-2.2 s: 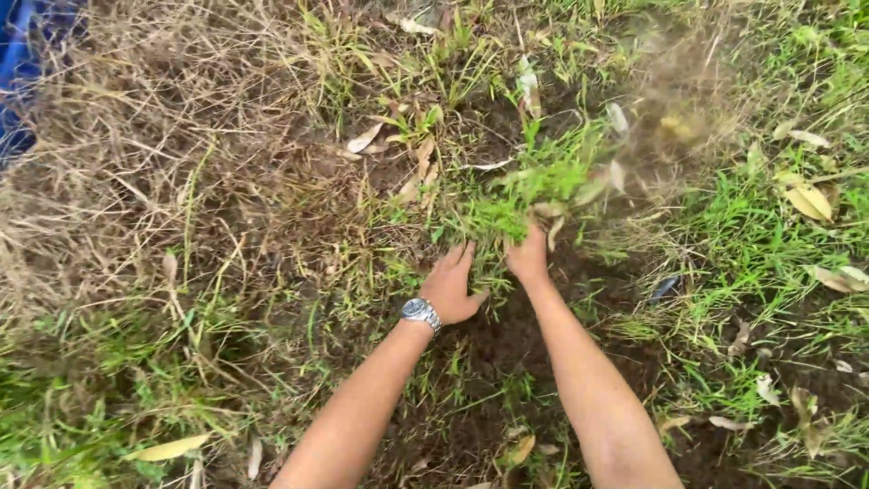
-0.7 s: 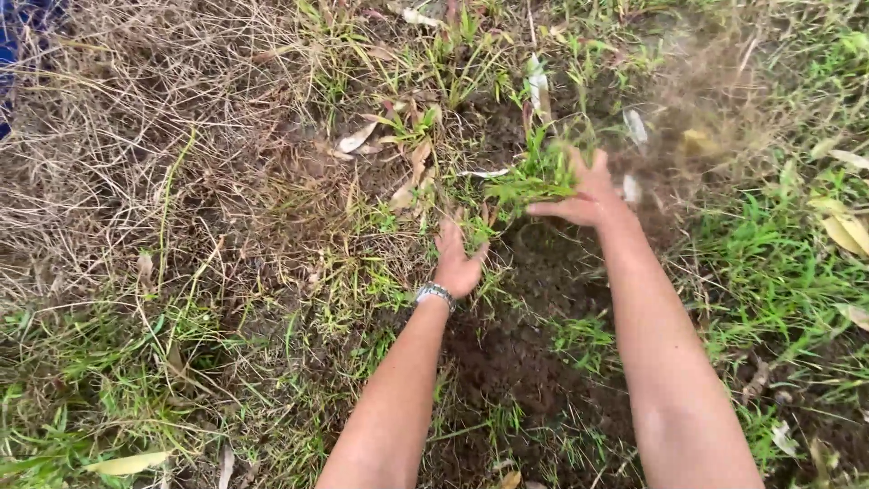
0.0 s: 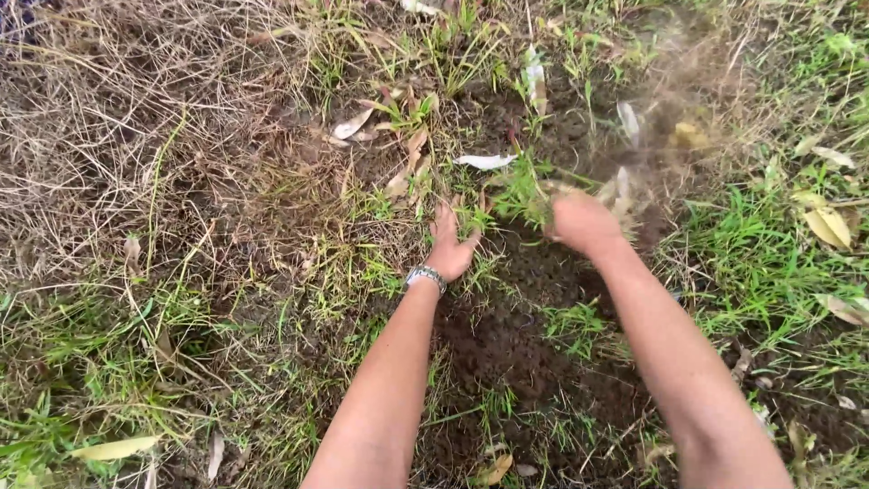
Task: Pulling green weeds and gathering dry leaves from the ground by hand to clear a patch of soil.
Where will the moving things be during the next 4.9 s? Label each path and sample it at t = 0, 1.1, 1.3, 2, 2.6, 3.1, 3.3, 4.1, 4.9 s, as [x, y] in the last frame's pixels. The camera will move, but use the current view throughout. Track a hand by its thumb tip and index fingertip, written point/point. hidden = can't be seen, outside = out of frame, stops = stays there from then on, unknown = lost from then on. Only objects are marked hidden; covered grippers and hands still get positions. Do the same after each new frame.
bunch of green weeds with dry leaves: [536, 197] [653, 345] [654, 350] [504, 283] [30, 323] [113, 299] stops
small wisp of dry grass: [437, 217] [422, 246] [407, 277] [69, 321] hidden hidden hidden hidden hidden
small tuft of green grass: hidden hidden hidden hidden hidden hidden hidden [376, 257] [458, 375]
left hand: [478, 234]/[452, 205] [417, 240]/[441, 260] [413, 270]/[432, 295] [88, 331]/[117, 395] [27, 407]/[13, 382] [53, 435]/[53, 420] [216, 377]/[215, 352] [346, 308]/[344, 311] [350, 256]/[329, 247]
right hand: [551, 229]/[556, 228] [627, 363]/[651, 363] [628, 367]/[643, 372] [478, 334]/[492, 360] [29, 382]/[29, 343] [291, 307]/[286, 272] [384, 297]/[393, 263] [384, 289]/[391, 296] [442, 394]/[462, 385]

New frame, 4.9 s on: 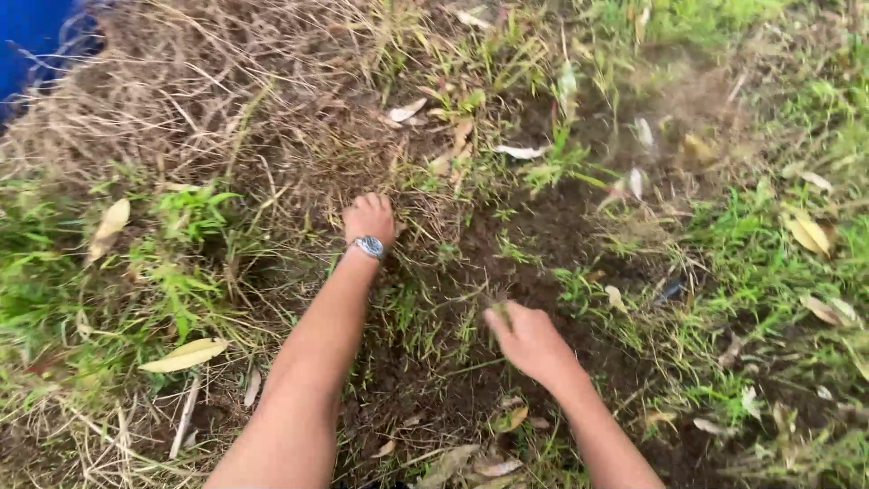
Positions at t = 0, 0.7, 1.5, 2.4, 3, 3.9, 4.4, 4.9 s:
small tuft of green grass: [496, 307] [501, 330] [519, 231] [569, 273] [495, 242] [514, 236] [577, 279] [512, 285]
small clump of thin weeds: [369, 198] [419, 310] [421, 305] [441, 325] [418, 325] [439, 313] [396, 303] [413, 296]
left hand: [393, 218]/[374, 208] [417, 320]/[402, 316] [426, 342]/[419, 352] [445, 344]/[442, 341] [431, 340]/[411, 323] [469, 342]/[441, 325] [380, 324]/[376, 324] [421, 316]/[409, 314]
right hand: [484, 317]/[496, 320] [512, 312]/[506, 321] [528, 249]/[529, 255] [577, 295]/[574, 294] [497, 270]/[503, 232] [512, 250]/[510, 253] [563, 285]/[562, 298] [508, 305]/[507, 301]

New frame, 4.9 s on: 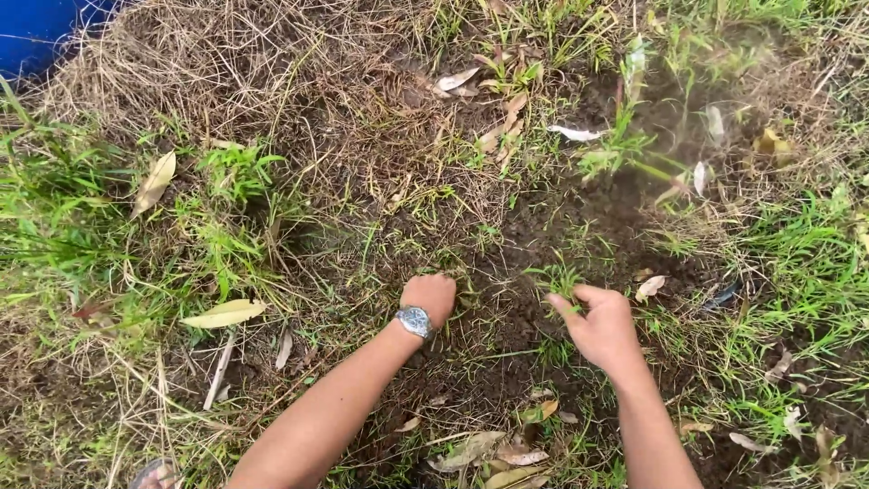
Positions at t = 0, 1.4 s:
left hand: [453, 300]/[440, 296] [147, 279]/[146, 286]
right hand: [554, 301]/[552, 296] [413, 308]/[424, 315]

